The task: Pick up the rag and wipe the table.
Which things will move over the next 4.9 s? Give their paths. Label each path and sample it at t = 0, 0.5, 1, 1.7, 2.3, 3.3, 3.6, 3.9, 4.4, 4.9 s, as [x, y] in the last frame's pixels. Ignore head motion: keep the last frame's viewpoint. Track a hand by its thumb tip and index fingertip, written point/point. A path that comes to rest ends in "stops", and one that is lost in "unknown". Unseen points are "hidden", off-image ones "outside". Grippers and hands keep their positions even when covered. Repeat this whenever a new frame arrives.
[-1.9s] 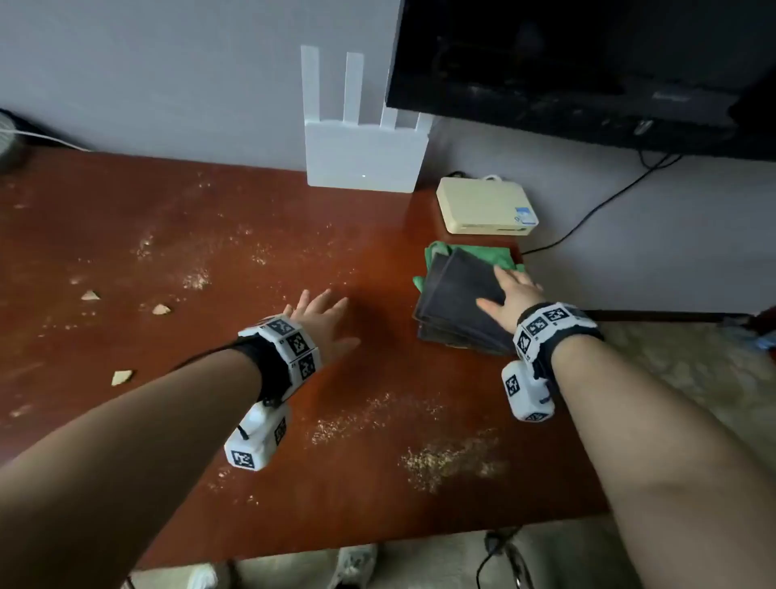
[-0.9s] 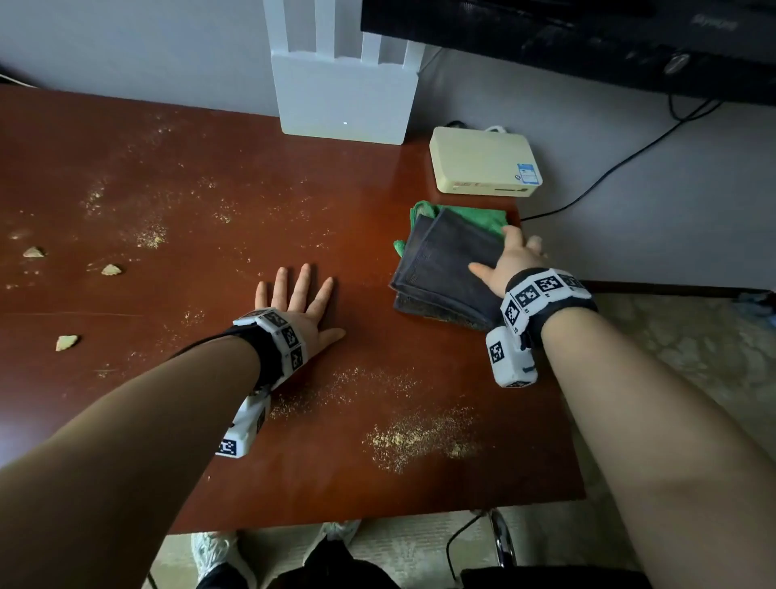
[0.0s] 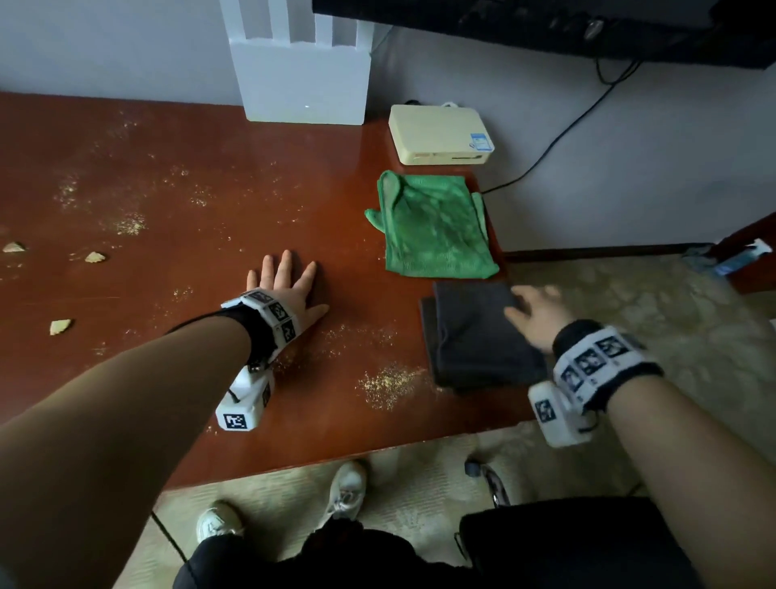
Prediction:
dark gray rag: [480, 335] [438, 347] [419, 385] [442, 365] [460, 343] [339, 390] [335, 406] [369, 389] [357, 385] [343, 375]
left hand: [328, 306]/[314, 263] [323, 354]/[313, 306] [318, 382]/[312, 332] [328, 377]/[317, 322] [329, 378]/[318, 322] [209, 447]/[216, 379] [197, 448]/[203, 383] [197, 430]/[207, 376] [252, 379]/[240, 328] [254, 376]/[242, 327]
right hand: [502, 308]/[510, 284] [444, 353]/[442, 326] [435, 399]/[420, 359] [457, 359]/[442, 328] [477, 334]/[455, 306] [368, 399]/[353, 350] [349, 442]/[346, 377] [387, 400]/[386, 353] [380, 380]/[355, 344] [362, 365]/[334, 341]

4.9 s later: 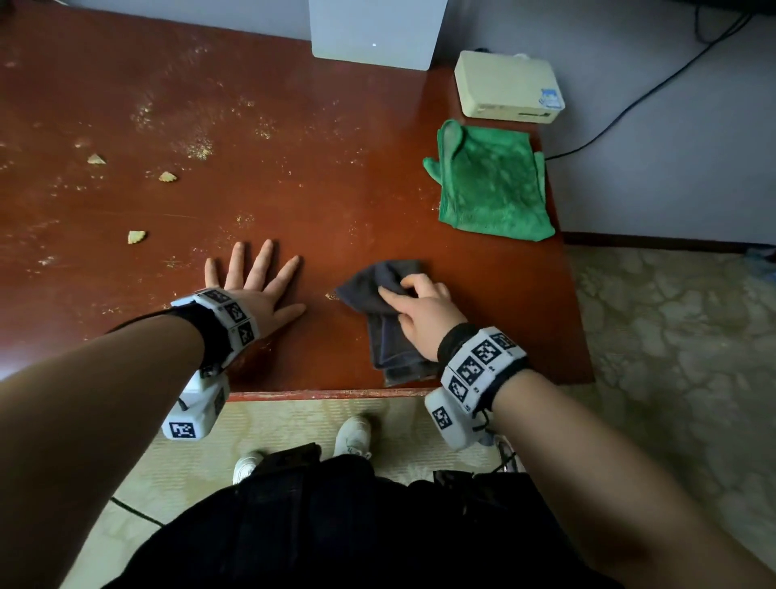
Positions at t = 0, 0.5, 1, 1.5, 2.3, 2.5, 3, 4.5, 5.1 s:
dark gray rag: [388, 316] [374, 311] [350, 254] [371, 240] [395, 231] [363, 270] [370, 269] [336, 154] [341, 122]
left hand: [307, 304]/[297, 258] [304, 301]/[295, 254] [306, 289]/[278, 237] [308, 289]/[278, 233] [308, 289]/[278, 233] [307, 289]/[279, 233] [288, 261]/[278, 225] [296, 228]/[257, 156] [291, 202]/[253, 133]
right hand: [409, 308]/[384, 282] [392, 300]/[366, 278] [367, 244]/[350, 222] [391, 232]/[372, 210] [410, 241]/[399, 207] [377, 248]/[344, 236] [375, 247]/[338, 246] [342, 137]/[323, 124] [353, 104]/[332, 96]

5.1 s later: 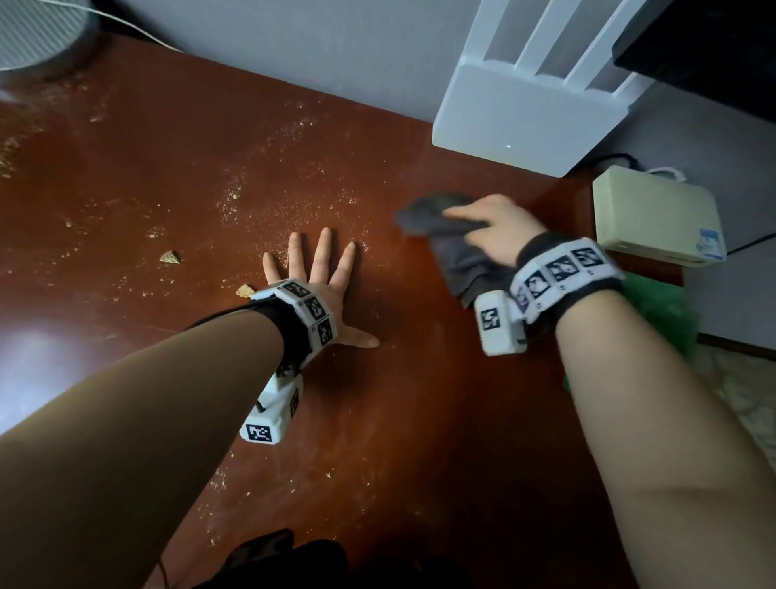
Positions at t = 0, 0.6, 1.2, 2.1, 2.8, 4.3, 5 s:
dark gray rag: [455, 243] [445, 218] [383, 179] [326, 132] [312, 126] [319, 189] [337, 148]
left hand: [382, 345]/[351, 243] [373, 338]/[349, 241] [207, 249]/[169, 204] [222, 281]/[172, 204] [222, 289]/[172, 204] stops
right hand: [477, 229]/[449, 208] [465, 216]/[455, 186] [398, 194]/[397, 156] [339, 123]/[324, 96] [327, 130]/[312, 102] [334, 183]/[301, 157] [356, 162]/[326, 133]

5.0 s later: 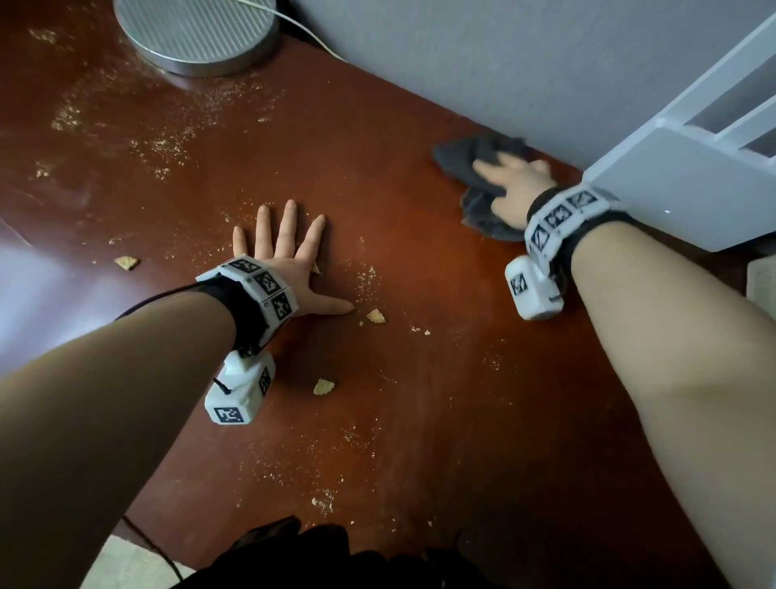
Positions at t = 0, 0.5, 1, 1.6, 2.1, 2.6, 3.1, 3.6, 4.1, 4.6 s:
dark gray rag: [483, 182] [513, 245] [581, 359] [581, 432] [517, 448] [520, 340] [524, 457] [362, 551] [376, 568] outside
left hand: [358, 310]/[321, 215] [357, 312]/[323, 218] [307, 402]/[285, 315] [293, 492]/[268, 403] [293, 495]/[267, 404] [295, 492]/[269, 397] [296, 496]/[269, 398] [298, 498]/[271, 399] [292, 511]/[273, 405] [293, 513]/[275, 410]
right hand: [500, 201]/[474, 164] [536, 270]/[511, 227] [592, 385]/[592, 336] [574, 476]/[596, 417] [546, 488]/[537, 418] [525, 376]/[529, 323] [555, 489]/[543, 427] outside/[367, 527] outside/[386, 554] outside

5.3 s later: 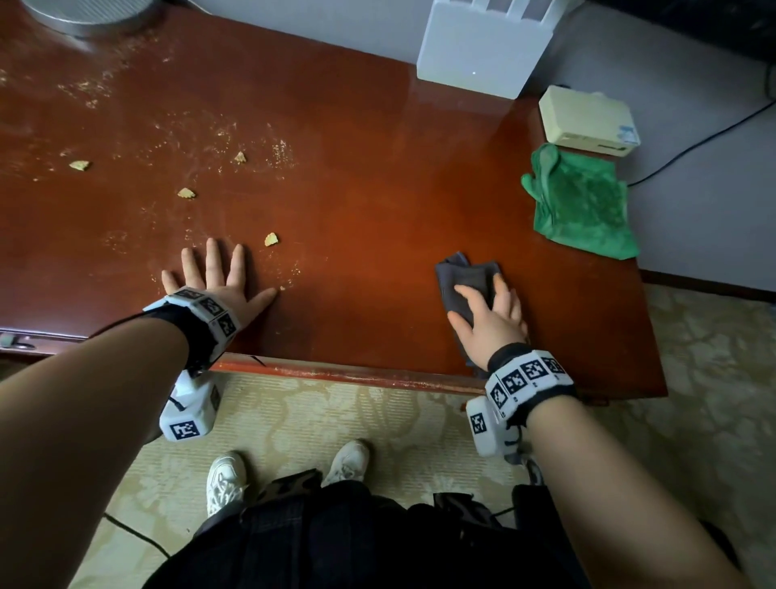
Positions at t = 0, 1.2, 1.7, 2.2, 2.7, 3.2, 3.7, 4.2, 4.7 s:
dark gray rag: [467, 298] [463, 277] [424, 292] [641, 324] [597, 276] [607, 276] [518, 235] [496, 235] [487, 303]
left hand: [279, 287]/[240, 248] [280, 286]/[241, 246] [277, 287]/[244, 249] [401, 317]/[392, 259] [428, 314]/[409, 260] [428, 313]/[409, 259] [427, 314]/[409, 260] [320, 301]/[293, 237] [231, 283]/[209, 232]
right hand: [453, 312]/[458, 287] [457, 297]/[458, 266] [430, 320]/[420, 287] [633, 335]/[646, 323] [584, 298]/[588, 263] [594, 302]/[604, 270] [517, 263]/[510, 225] [496, 268]/[487, 230] [472, 333]/[492, 294]

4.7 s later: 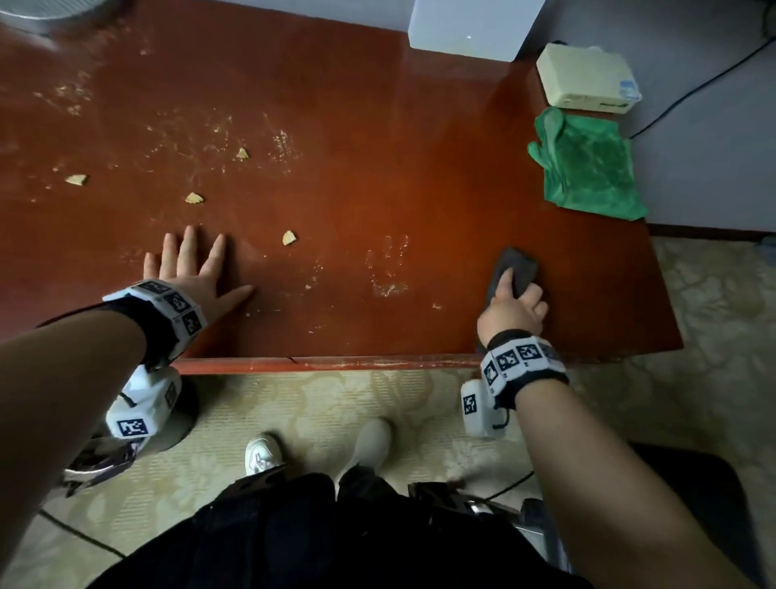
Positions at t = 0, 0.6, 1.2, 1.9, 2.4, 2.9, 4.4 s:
dark gray rag: [509, 279] [458, 246] [424, 258] [289, 228] [451, 114] [426, 69] [322, 180]
broken cracker piece: [289, 238] [289, 238] [289, 238] [247, 260] [117, 333] stops
left hand: [254, 287]/[223, 236] [251, 308]/[222, 237] [252, 314]/[223, 237] [247, 211]/[200, 143] [277, 178]/[238, 125] [279, 184]/[240, 125] [67, 267]/[39, 198]
right hand: [497, 311]/[513, 270] [442, 287]/[456, 237] [416, 293]/[422, 248] [306, 241]/[284, 219] [443, 134]/[449, 113] [418, 91]/[426, 65] [312, 197]/[327, 169]

